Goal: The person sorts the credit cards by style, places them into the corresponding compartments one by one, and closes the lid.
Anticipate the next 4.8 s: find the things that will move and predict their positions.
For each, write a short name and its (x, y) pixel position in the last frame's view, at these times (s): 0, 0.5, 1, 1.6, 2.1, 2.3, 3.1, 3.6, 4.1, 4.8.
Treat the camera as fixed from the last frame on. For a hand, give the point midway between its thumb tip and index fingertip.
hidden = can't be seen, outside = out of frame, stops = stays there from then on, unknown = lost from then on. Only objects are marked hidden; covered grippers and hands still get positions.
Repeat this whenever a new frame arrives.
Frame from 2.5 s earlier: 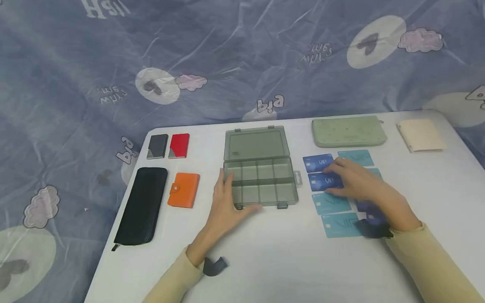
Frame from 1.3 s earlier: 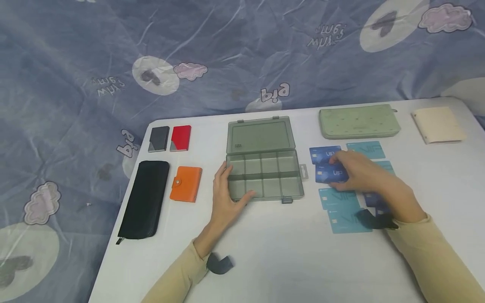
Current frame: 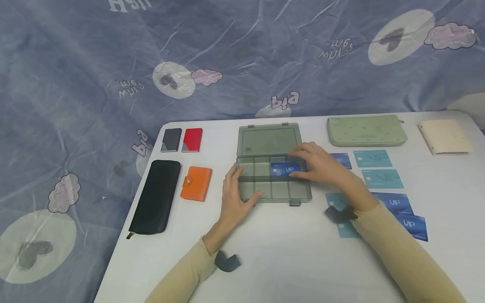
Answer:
dark blue VIP card: (340, 160) (331, 161) (327, 170) (327, 169) (328, 169) (327, 168) (310, 161) (290, 167) stops
teal VIP card: (336, 199) (336, 199) (336, 199) (336, 199) (336, 199) (336, 199) (336, 199) (336, 199) (336, 199) (340, 182)
teal VIP card: (348, 229) (348, 229) (348, 229) (348, 229) (348, 229) (348, 229) (348, 229) (348, 229) (348, 229) (346, 204)
right hand: (296, 166) (335, 171) (339, 172) (337, 172) (339, 171) (339, 171) (319, 164) (301, 169) (343, 190) (346, 184)

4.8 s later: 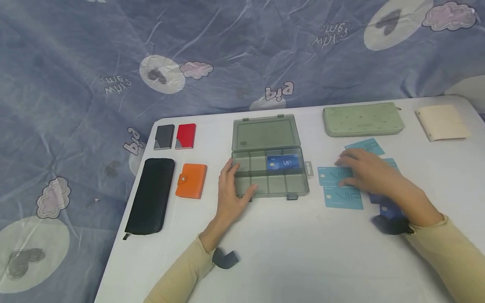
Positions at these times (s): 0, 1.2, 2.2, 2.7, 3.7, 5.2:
teal VIP card: (336, 176) (341, 171) (285, 183) (286, 184) (286, 184) hidden
teal VIP card: (343, 198) (341, 202) (341, 202) (343, 199) (337, 186) (286, 183)
right hand: (343, 176) (347, 174) (300, 183) (349, 195) (343, 187) (321, 171)

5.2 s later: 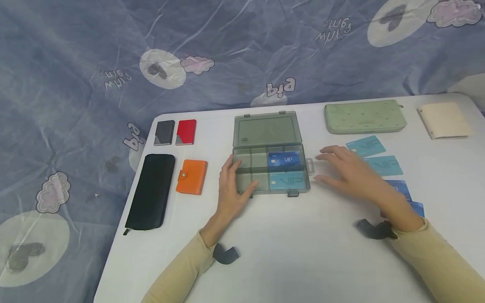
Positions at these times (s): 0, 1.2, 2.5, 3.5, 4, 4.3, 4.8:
teal VIP card: (366, 146) (334, 163) (324, 164) (287, 180) stops
teal VIP card: (383, 166) (383, 166) (383, 166) (383, 166) (380, 171) (366, 166) (348, 176)
right hand: (322, 169) (341, 165) (332, 168) (314, 178) (378, 180) (367, 180) (357, 171)

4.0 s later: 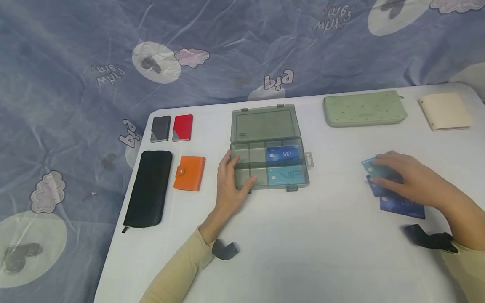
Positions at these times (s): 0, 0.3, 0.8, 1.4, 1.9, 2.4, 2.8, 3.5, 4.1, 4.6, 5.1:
teal VIP card: (380, 166) (366, 161) (347, 171) (338, 166) (338, 164) (329, 157) (289, 171) (286, 175) stops
dark blue VIP card: (385, 186) (385, 186) (385, 186) (385, 186) (385, 186) (385, 186) (385, 186) (387, 183) (388, 182) (383, 174) (377, 174)
right hand: (378, 174) (366, 174) (357, 165) (346, 167) (345, 166) (336, 160) (296, 172) (336, 175) (395, 186) (384, 177) (378, 176)

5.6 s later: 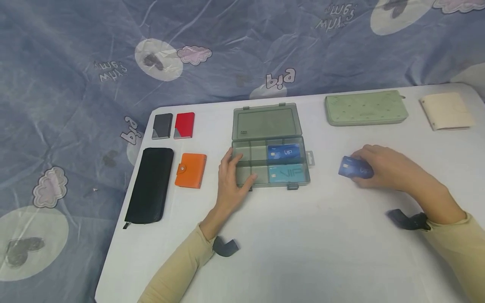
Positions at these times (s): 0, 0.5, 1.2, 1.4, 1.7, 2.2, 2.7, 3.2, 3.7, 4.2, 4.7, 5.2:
dark blue VIP card: (356, 167) (354, 169) (305, 149) (288, 147) (286, 148) (284, 152) (284, 152) (284, 152) (284, 152) (284, 152) hidden hidden
dark blue VIP card: (402, 196) (402, 196) (402, 196) (402, 196) (402, 196) (393, 182) (388, 176) (385, 171) (383, 169) (349, 156) (285, 146) (285, 147)
right hand: (359, 171) (356, 171) (309, 150) (292, 149) (290, 151) (336, 161) (392, 179) (389, 174) (385, 172) (349, 159) (287, 148) (287, 148)

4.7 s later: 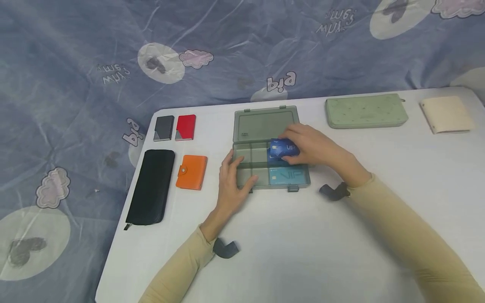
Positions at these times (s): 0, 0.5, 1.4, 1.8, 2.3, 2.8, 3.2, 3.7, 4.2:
left hand: (255, 167) (255, 167) (258, 169) (260, 173) (243, 148) (240, 150) stops
right hand: (287, 150) (287, 151) (307, 164) (308, 162) (312, 140) (310, 141) (310, 140) (309, 140) (312, 143)

